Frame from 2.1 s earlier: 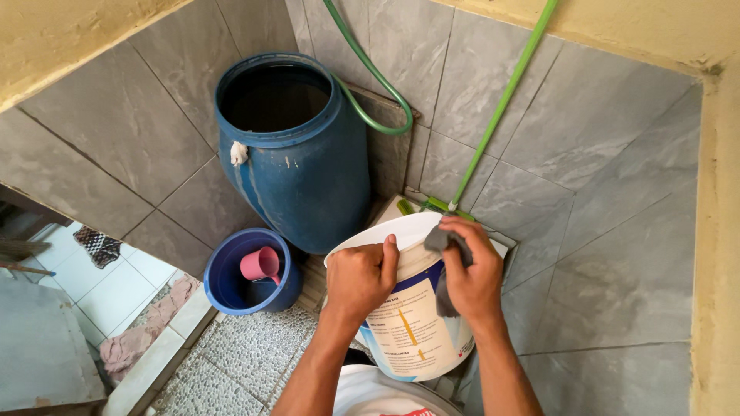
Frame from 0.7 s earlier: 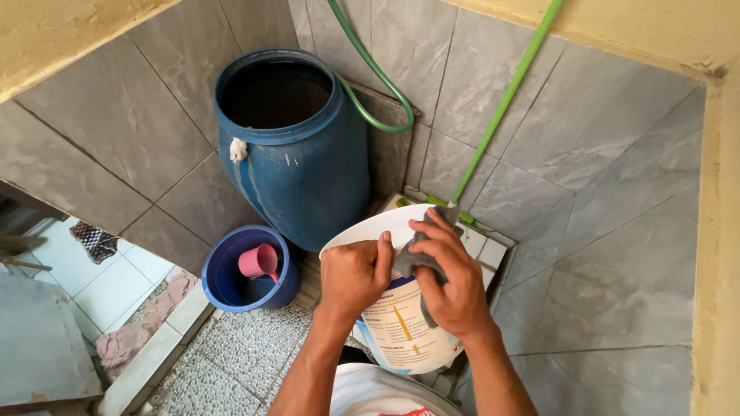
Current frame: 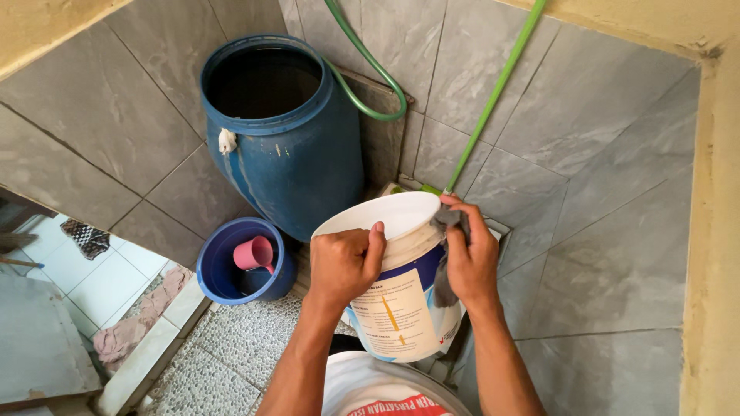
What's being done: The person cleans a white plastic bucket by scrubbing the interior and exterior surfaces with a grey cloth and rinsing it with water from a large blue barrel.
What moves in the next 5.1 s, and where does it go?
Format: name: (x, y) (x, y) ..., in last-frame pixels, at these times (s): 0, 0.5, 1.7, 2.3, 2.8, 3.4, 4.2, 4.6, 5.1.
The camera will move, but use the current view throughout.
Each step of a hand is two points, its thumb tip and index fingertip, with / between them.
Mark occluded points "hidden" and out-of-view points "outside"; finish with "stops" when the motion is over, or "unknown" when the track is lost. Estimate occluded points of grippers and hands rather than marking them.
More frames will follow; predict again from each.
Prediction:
grey cloth: (447, 236) (444, 239) (476, 245) (462, 249) (466, 229) (452, 233) (462, 229) (457, 229) (452, 232)
left hand: (380, 224)/(369, 257) (381, 223)/(369, 255) (387, 232)/(364, 257) (396, 222)/(385, 253) (374, 215)/(368, 244) (368, 210)/(363, 242) (351, 207)/(352, 237) (355, 208)/(353, 239) (365, 212)/(361, 244)
right hand: (452, 227)/(443, 208) (452, 228)/(443, 213) (482, 239)/(472, 233) (469, 232)/(465, 221) (463, 217)/(461, 199) (457, 233)/(453, 213) (460, 229)/(459, 212) (458, 230)/(455, 211) (456, 234)/(453, 216)

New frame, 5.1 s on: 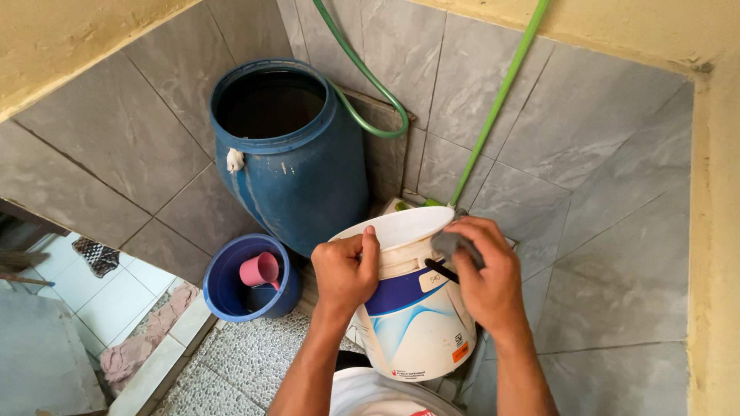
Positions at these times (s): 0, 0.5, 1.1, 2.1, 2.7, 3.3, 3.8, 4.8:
white plastic paint bucket: (406, 297) (407, 298) (406, 303) (422, 300) (423, 294) (420, 296) (422, 283) (393, 253)
grey cloth: (454, 245) (440, 258) (471, 236) (496, 232) (488, 229) (491, 218) (455, 225) (428, 248)
left hand: (370, 226)/(366, 257) (374, 230)/(368, 259) (373, 233)/(367, 262) (389, 246)/(367, 259) (422, 315)/(390, 268) (424, 264)/(378, 263) (401, 220)/(381, 245) (356, 181)/(347, 210)
right hand: (459, 247)/(455, 229) (447, 252)/(440, 237) (466, 228)/(455, 217) (506, 226)/(492, 228) (495, 222)/(488, 226) (489, 223)/(482, 219) (454, 240)/(454, 215) (451, 282)/(422, 268)

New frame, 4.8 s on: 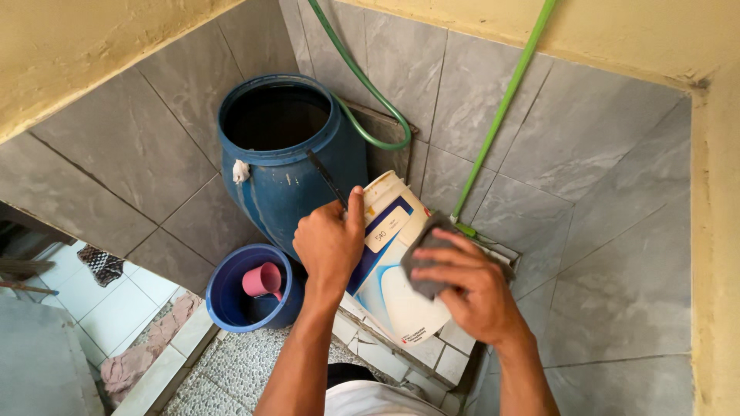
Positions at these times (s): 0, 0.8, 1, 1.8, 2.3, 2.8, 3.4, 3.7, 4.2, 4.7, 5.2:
white plastic paint bucket: (393, 261) (384, 255) (388, 261) (401, 275) (405, 284) (402, 278) (395, 272) (394, 269) (400, 285) (400, 307) (395, 326)
grey cloth: (427, 257) (448, 277) (428, 259) (442, 250) (449, 240) (450, 245) (444, 250) (473, 276) (474, 271) (469, 248) (461, 249)
left hand: (357, 190)/(348, 219) (337, 189)/(329, 219) (356, 192)/(347, 224) (359, 205)/(347, 241) (359, 215)/(349, 249) (332, 203)/(328, 242) (328, 198)/(328, 238) (314, 195)/(315, 236) (325, 207)/(326, 245) (335, 220)/(325, 259) (358, 245)/(342, 279)
right hand: (450, 289)/(421, 276) (466, 272)/(435, 255) (440, 286)/(407, 259) (454, 256)/(444, 231) (455, 243)/(452, 225) (461, 254)/(451, 225) (464, 274)/(439, 249) (478, 271)/(460, 243) (480, 274)/(462, 251) (465, 257)/(459, 237) (465, 251)/(454, 234)

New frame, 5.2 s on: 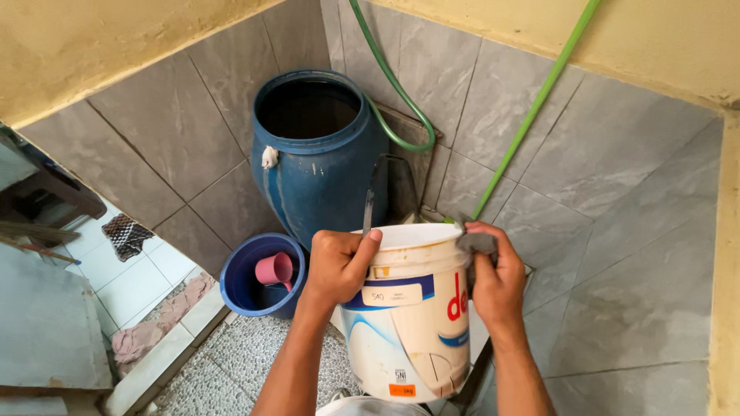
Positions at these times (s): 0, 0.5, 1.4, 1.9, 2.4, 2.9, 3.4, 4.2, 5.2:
white plastic paint bucket: (407, 310) (419, 319) (434, 308) (438, 288) (435, 265) (424, 248) (415, 237) (420, 215) (415, 212)
grey cloth: (475, 242) (494, 259) (491, 261) (471, 227) (464, 247) (460, 259) (471, 253) (513, 232) (489, 242)
left hand: (377, 230)/(358, 262) (365, 228)/(360, 254) (447, 249)/(419, 251) (422, 208)/(399, 234) (413, 185)/(392, 216) (396, 167)/(379, 204) (375, 161)/(367, 188) (367, 169)/(362, 193) (352, 165)/(350, 200)
right hand: (479, 244)/(469, 227) (502, 258)/(488, 245) (504, 256)/(495, 243) (487, 264)/(468, 238) (471, 291)/(443, 271) (476, 307)/(441, 297) (483, 295)/(452, 280) (513, 244)/(519, 219) (473, 262)/(489, 233)

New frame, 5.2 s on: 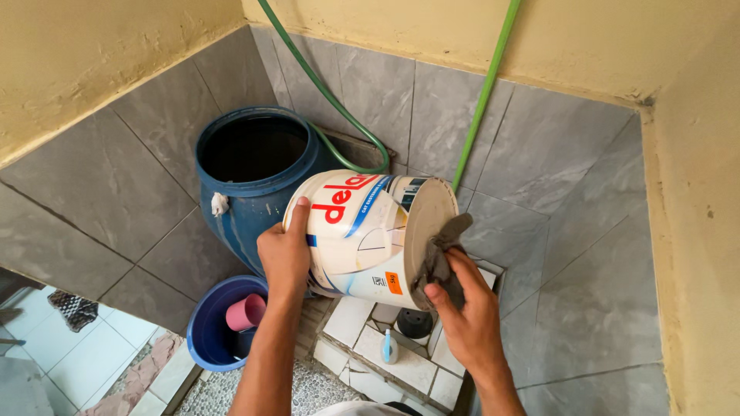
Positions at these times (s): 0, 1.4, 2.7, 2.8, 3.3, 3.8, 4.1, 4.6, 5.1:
white plastic paint bucket: (372, 238) (357, 241) (372, 252) (367, 243) (385, 275) (387, 268) (386, 270) (396, 279) (378, 247)
grey cloth: (442, 261) (434, 287) (456, 277) (447, 264) (468, 281) (449, 295) (451, 294) (500, 255) (417, 269)
left hand: (303, 200)/(308, 233) (287, 205)/(296, 235) (307, 212)/(312, 241) (298, 209)/(307, 237) (327, 221)/(323, 249) (320, 218)/(329, 242) (325, 220)/(328, 247) (332, 222)/(338, 249) (312, 215)/(318, 245)
right hand: (428, 283)/(441, 252) (431, 311)/(425, 294) (449, 268)/(456, 246) (438, 281)/(443, 258) (498, 274)/(503, 241) (466, 334)/(447, 261) (446, 311)/(443, 267) (501, 250)/(537, 230) (421, 296)/(415, 267)

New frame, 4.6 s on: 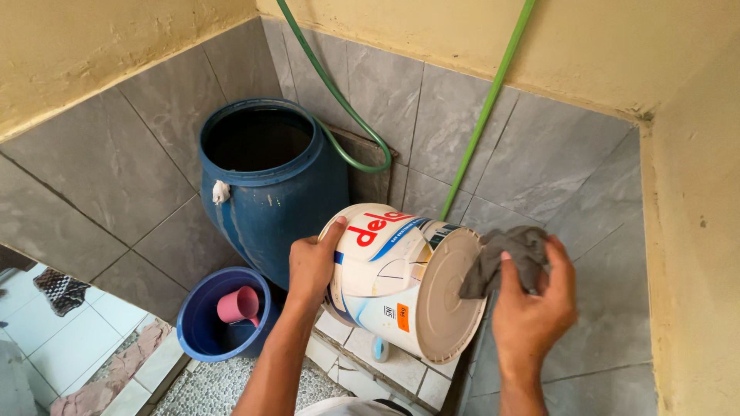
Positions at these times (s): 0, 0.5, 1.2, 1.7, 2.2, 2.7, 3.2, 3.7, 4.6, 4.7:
white plastic paint bucket: (400, 278) (384, 247) (375, 244) (397, 270) (397, 273) (392, 263) (397, 269) (379, 251) (389, 276) (386, 275)
grey cloth: (508, 259) (425, 269) (427, 297) (454, 288) (487, 270) (487, 270) (483, 266) (437, 312) (445, 283) (432, 259)
left hand: (341, 219)/(343, 246) (320, 211)/(324, 241) (308, 205)/(314, 235) (341, 218)/(334, 247) (335, 214)/(334, 243) (331, 211)/(332, 238) (345, 214)/(338, 239) (329, 202)/(319, 233) (376, 226)/(344, 243) (369, 222)/(338, 244)
right hand: (508, 254)/(545, 236) (429, 296)/(423, 267) (433, 324)/(423, 303) (448, 305)/(449, 277) (486, 273)/(489, 251) (484, 275)/(488, 252) (479, 266)/(489, 245) (448, 327)/(438, 301) (439, 295)/(445, 255) (426, 309)/(432, 259)

